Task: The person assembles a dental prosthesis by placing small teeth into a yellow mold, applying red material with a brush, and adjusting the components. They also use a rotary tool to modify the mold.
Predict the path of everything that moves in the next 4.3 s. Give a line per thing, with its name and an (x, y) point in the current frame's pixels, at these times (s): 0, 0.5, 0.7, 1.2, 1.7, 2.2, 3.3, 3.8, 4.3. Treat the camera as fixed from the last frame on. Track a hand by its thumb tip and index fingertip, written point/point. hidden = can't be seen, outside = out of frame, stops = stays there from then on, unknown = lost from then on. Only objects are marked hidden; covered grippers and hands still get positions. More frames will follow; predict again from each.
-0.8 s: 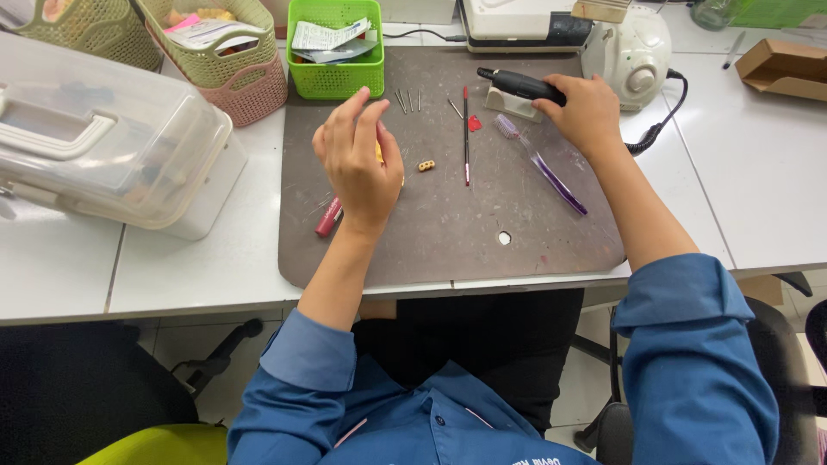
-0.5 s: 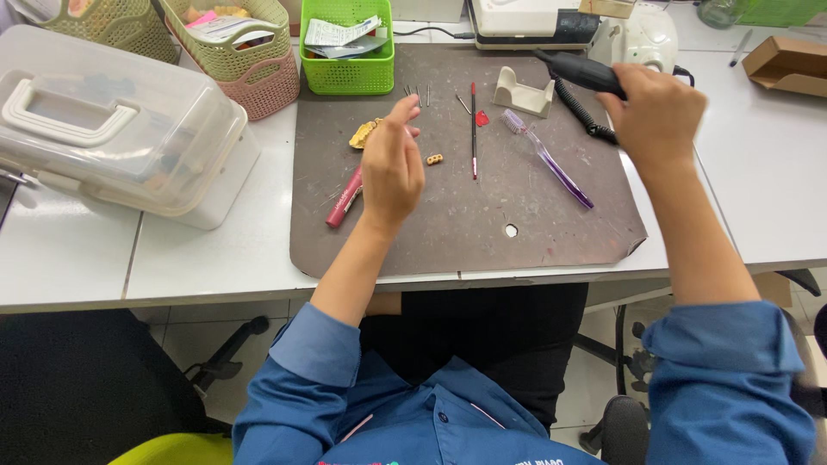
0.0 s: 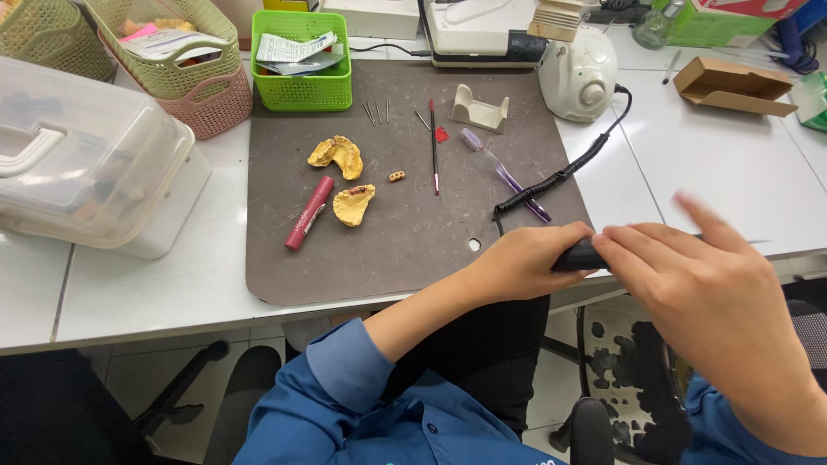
black rotary handpiece: (597, 254) (601, 260) (589, 264) (513, 233) (466, 219) (459, 219) (446, 219) (452, 230) (453, 228)
thin metal bur: (757, 242) (667, 207) (672, 226) (583, 158) (509, 101) (399, 151) stops
left hand: (589, 271)/(593, 234) (562, 331)/(550, 334) (554, 320)/(553, 312) (516, 263)/(504, 267) (480, 258)/(473, 260) (476, 261)/(467, 264) (473, 254)/(461, 259) (479, 265)/(461, 266) (478, 264)/(460, 267)
right hand: (627, 261)/(620, 221) (597, 300)/(564, 289) (560, 270)/(553, 277) (554, 166)/(542, 158) (525, 87)/(511, 85) (406, 110)/(412, 111) (459, 134)/(455, 113) (472, 133)/(471, 116) (408, 120)/(414, 108)

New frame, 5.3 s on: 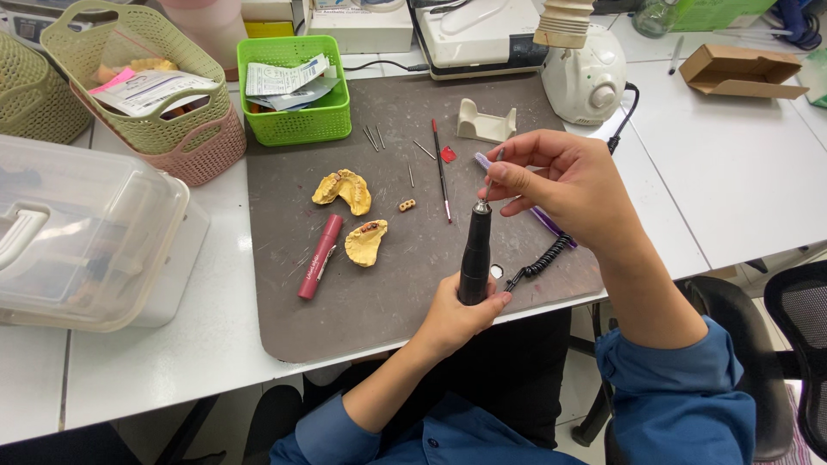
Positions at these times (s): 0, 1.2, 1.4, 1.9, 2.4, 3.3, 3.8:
black rotary handpiece: (476, 262) (475, 268) (508, 274) (591, 412) (514, 307) (482, 251) (486, 250)
metal bur with dark tip: (488, 186) (495, 203) (538, 211) (603, 390) (538, 220) (487, 177) (496, 174)
left hand: (508, 298)/(490, 298) (508, 302)/(490, 304) (525, 303)/(515, 301) (568, 442)/(557, 432) (512, 327)/(529, 318) (477, 256)/(494, 267) (484, 253)/(497, 266)
right hand: (498, 168)/(489, 157) (504, 216)/(490, 180) (489, 284)/(486, 233) outside (599, 194)/(617, 141) (598, 107)/(618, 86) (597, 99)/(620, 88)

